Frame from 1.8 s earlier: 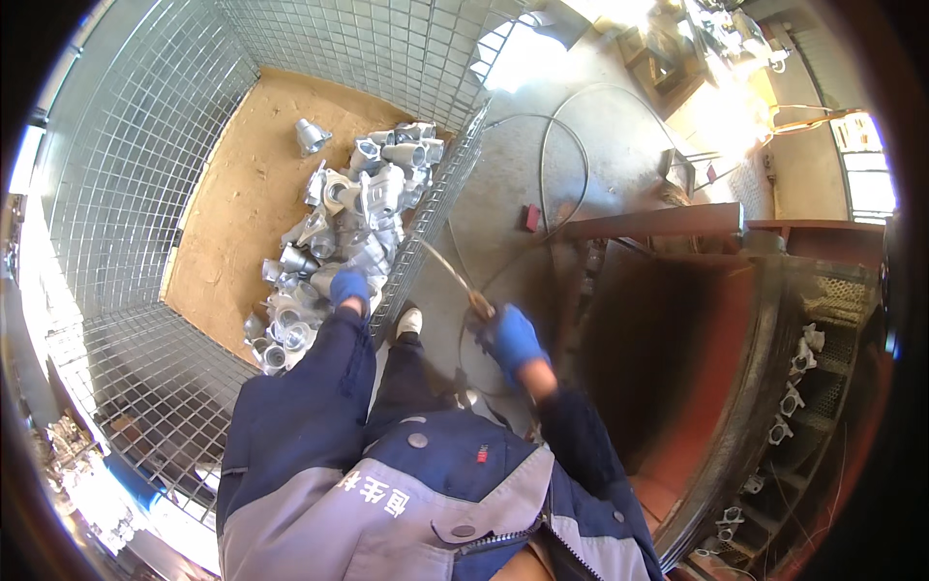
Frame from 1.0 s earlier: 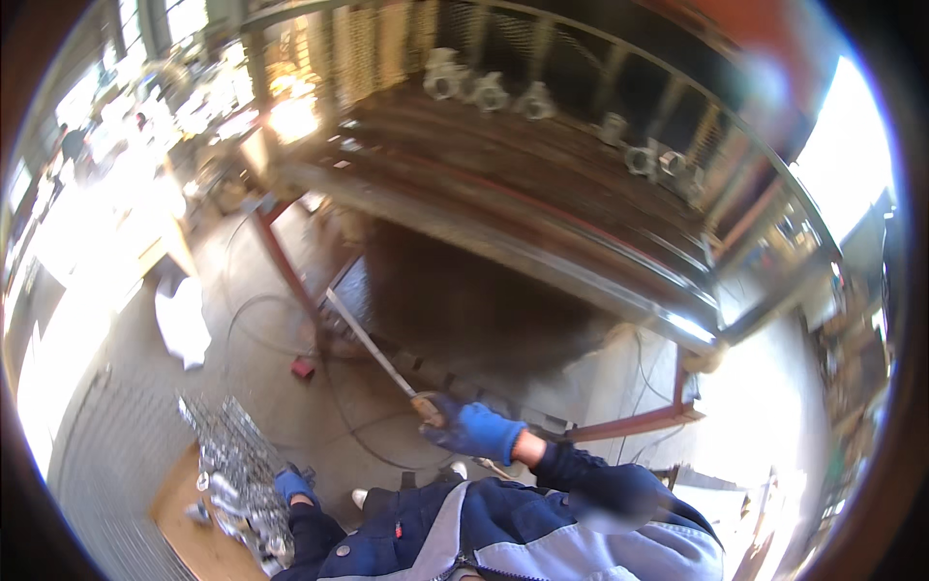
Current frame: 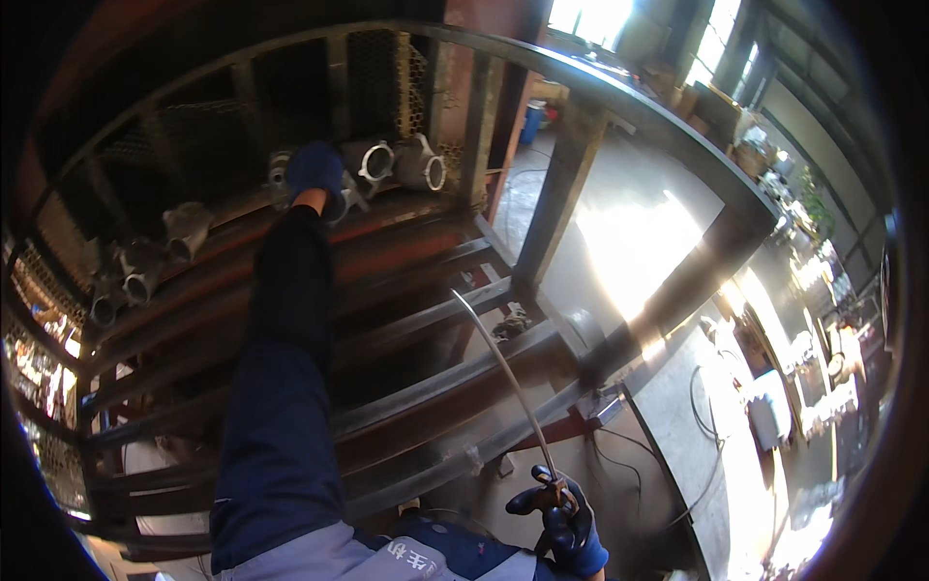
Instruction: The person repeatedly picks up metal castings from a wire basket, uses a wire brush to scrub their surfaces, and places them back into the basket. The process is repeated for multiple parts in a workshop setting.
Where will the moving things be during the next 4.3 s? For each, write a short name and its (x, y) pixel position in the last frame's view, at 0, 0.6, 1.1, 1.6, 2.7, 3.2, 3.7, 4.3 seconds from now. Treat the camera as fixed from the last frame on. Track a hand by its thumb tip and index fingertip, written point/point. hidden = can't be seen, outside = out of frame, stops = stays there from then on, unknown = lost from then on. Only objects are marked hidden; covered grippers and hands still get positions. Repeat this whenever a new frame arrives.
air blow gun with long metal nozzle: (557, 487) (538, 469) (422, 456) outside outside outside outside outside
aluminum casting with triangular flange: (347, 196) (306, 190) (149, 365) outside hidden hidden hidden hidden
left hand: (333, 164)/(329, 161) (273, 181)/(284, 178) (120, 402)/(130, 390) unknown
right hand: (550, 508)/(543, 474) (530, 490)/(518, 457) (433, 493)/(408, 456) outside outside outside outside outside

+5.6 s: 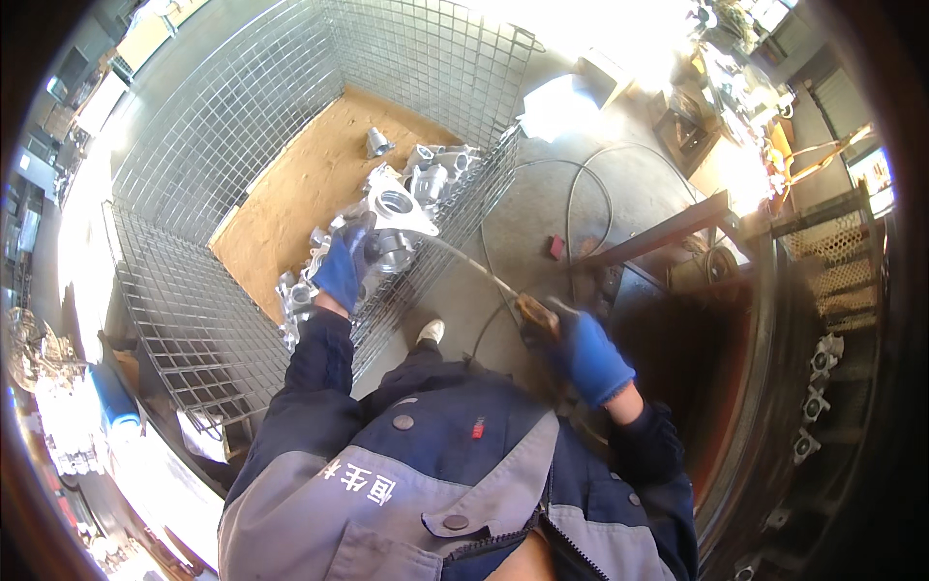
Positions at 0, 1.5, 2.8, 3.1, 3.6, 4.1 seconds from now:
air blow gun with long metal nozzle: (525, 305) (541, 350) outside outside outside (722, 569)
aluminum casting with triangular flange: (395, 215) (376, 211) hidden hidden hidden hidden
aluminum casting with triangular flange: (746, 569) (746, 569) (746, 569) (740, 567) (746, 548) (764, 505)
left hand: (362, 216)/(369, 223) (387, 261)/(385, 262) (756, 550)/(760, 543) (739, 562)/(744, 554) (748, 538)/(755, 535) (766, 490)/(765, 487)
right hand: (538, 334)/(538, 316) (515, 365)/(532, 346) outside outside outside (711, 570)/(714, 577)

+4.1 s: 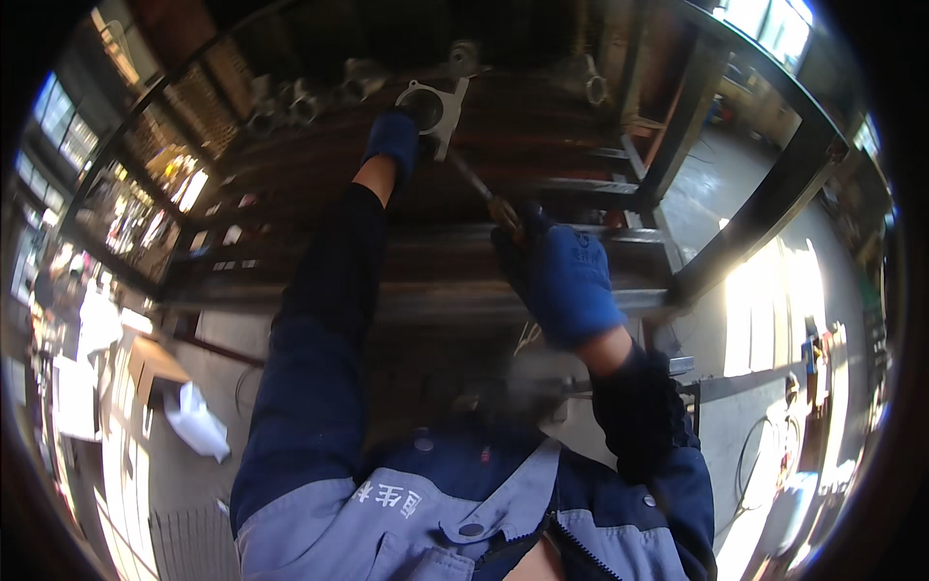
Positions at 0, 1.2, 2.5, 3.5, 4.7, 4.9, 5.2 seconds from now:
air blow gun with long metal nozzle: (501, 212) (348, 483) (271, 556) (285, 545) (326, 541) (329, 534) (345, 528)
aluminum casting with triangular flange: (431, 113) (213, 490) (238, 535) (245, 551) outside outside outside
left hand: (413, 122)/(413, 121) (228, 527)/(236, 508) (237, 551)/(245, 539) outside/(263, 577) outside outside (401, 573)/(402, 572)
right hand: (501, 246)/(522, 215) (380, 503)/(349, 484) (290, 560)/(279, 548) (307, 559)/(290, 544) (342, 552)/(329, 540) (347, 546)/(335, 535) (365, 542)/(352, 532)

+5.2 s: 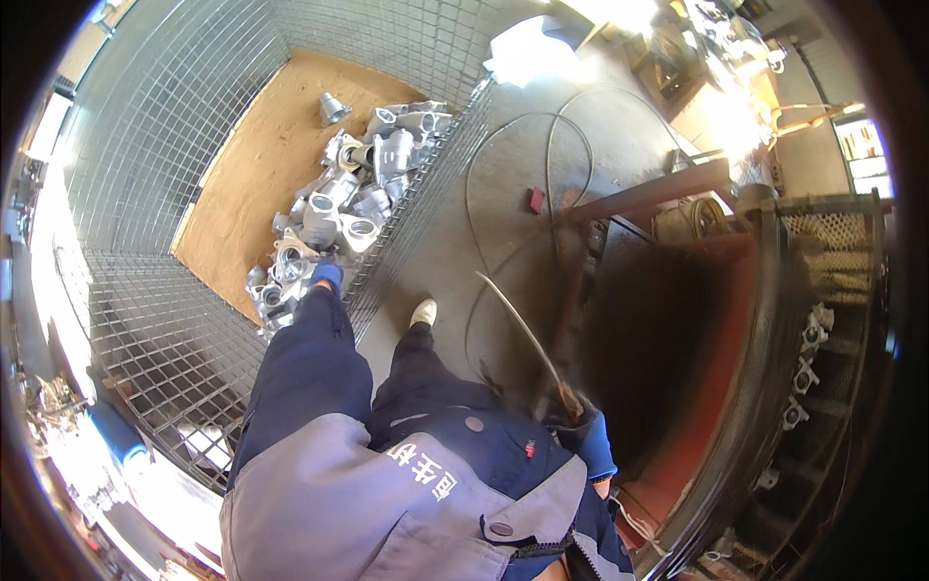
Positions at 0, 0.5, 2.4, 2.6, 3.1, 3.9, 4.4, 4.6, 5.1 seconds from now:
air blow gun with long metal nozzle: (566, 394) (612, 521) outside (616, 576) (677, 553) (662, 396) (711, 394) (742, 411) (705, 408)
aluminum casting with triangular flange: (720, 546) hidden hidden hidden (802, 340) (620, 151) (599, 137) (606, 160) (575, 222)
left hand: (344, 269)/(343, 268) (447, 237)/(450, 232) (703, 572)/(702, 567) (738, 537)/(736, 532) (789, 371)/(780, 367) (619, 175)/(619, 195) (570, 163)/(569, 129) (579, 172)/(577, 152) (542, 247)/(542, 204)
right hand: (549, 417)/(554, 394) (597, 526)/(608, 508) (579, 578)/outside (596, 578)/outside (647, 562)/(675, 559) (646, 420)/(662, 410) (681, 418)/(707, 391) (719, 424)/(740, 405) (684, 433)/(702, 407)

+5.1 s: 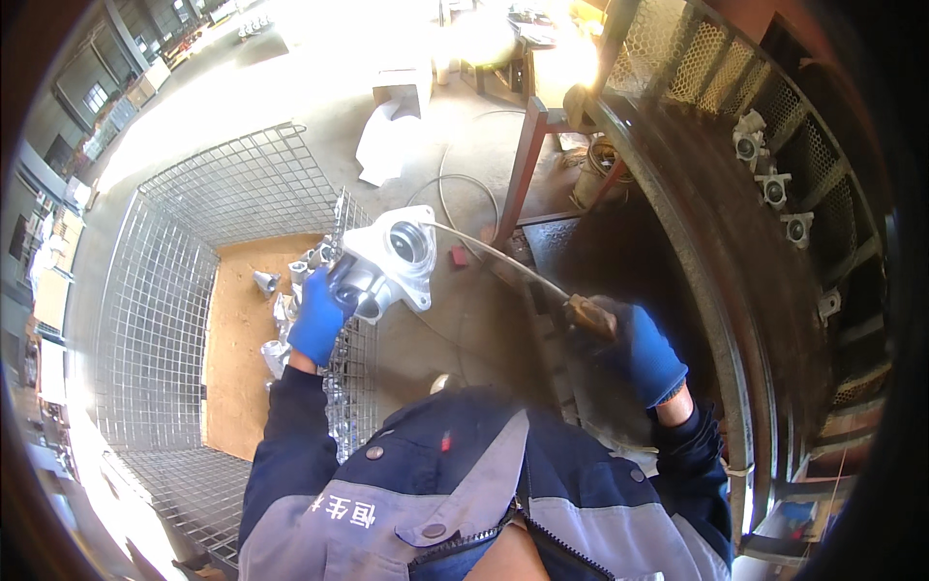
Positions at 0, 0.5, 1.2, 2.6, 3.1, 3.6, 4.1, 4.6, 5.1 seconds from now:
air blow gun with long metal nozzle: (581, 308) (591, 312) (592, 348) (509, 397) (495, 395) (524, 374) (479, 303) (369, 267) (407, 297)
aluminum casting with triangular flange: (389, 259) (357, 289) (343, 291) (330, 365) (316, 386) (317, 401) (299, 361) (288, 315) (325, 273)
left hand: (357, 292)/(344, 265) (317, 317)/(321, 307) (304, 319)/(304, 308) (336, 375)/(329, 379) (320, 399)/(316, 406) (299, 427)/(283, 407) (282, 403)/(289, 390) (290, 342)/(299, 338) (318, 278)/(327, 279)
right hand: (576, 346)/(580, 310) (586, 340)/(587, 308) (582, 378)/(582, 344) (520, 414)/(519, 390) (504, 417)/(505, 392) (530, 406)/(515, 392) (479, 336)/(464, 315) (365, 297)/(374, 287) (401, 316)/(404, 298)

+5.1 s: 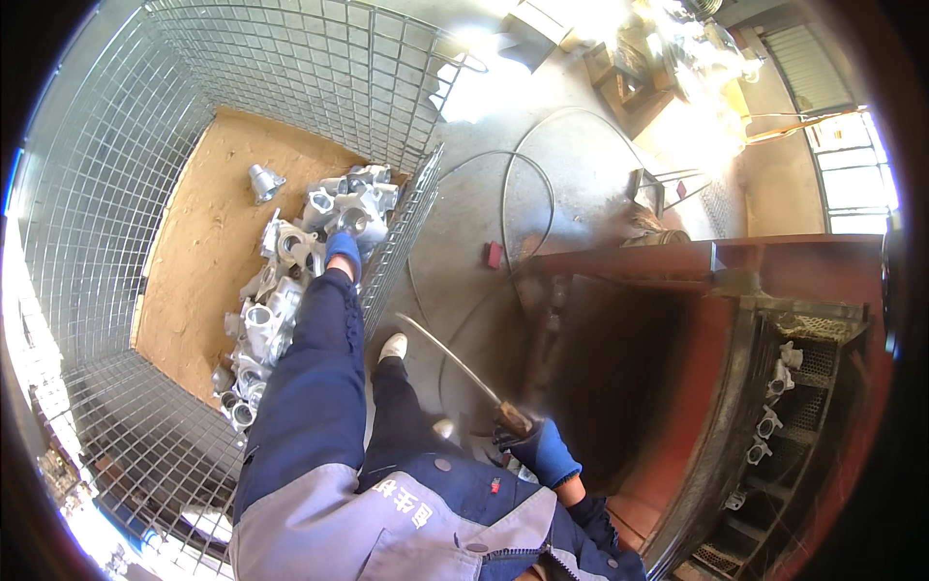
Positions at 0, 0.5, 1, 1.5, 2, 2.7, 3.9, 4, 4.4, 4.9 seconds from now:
air blow gun with long metal nozzle: (508, 415) (446, 257) (518, 348) outside outside (656, 572) (707, 544) (714, 537) (697, 525) (668, 539)
aluminum casting with triangular flange: (359, 225) (341, 256) hidden hidden hidden hidden hidden hidden hidden hidden
aluminum casting with round opening: (766, 424) (766, 424) (766, 424) (766, 424) (766, 424) (751, 416) (783, 446) (779, 452) (755, 432) (724, 375)
left hand: (346, 224)/(355, 228) (333, 311)/(342, 313) (367, 271)/(366, 274) (668, 392)/(675, 378) (774, 424)/(780, 416) (768, 415)/(768, 408) (784, 432)/(774, 439) (779, 437)/(768, 444) (752, 421)/(734, 432) (693, 390)/(686, 408)
right hand: (496, 438)/(502, 411) (443, 267)/(456, 274) (510, 363)/(519, 352) outside outside (665, 571)/(650, 564) (703, 544)/(708, 540) (706, 539)/(712, 536) (679, 536)/(690, 527) (647, 553)/(665, 537)

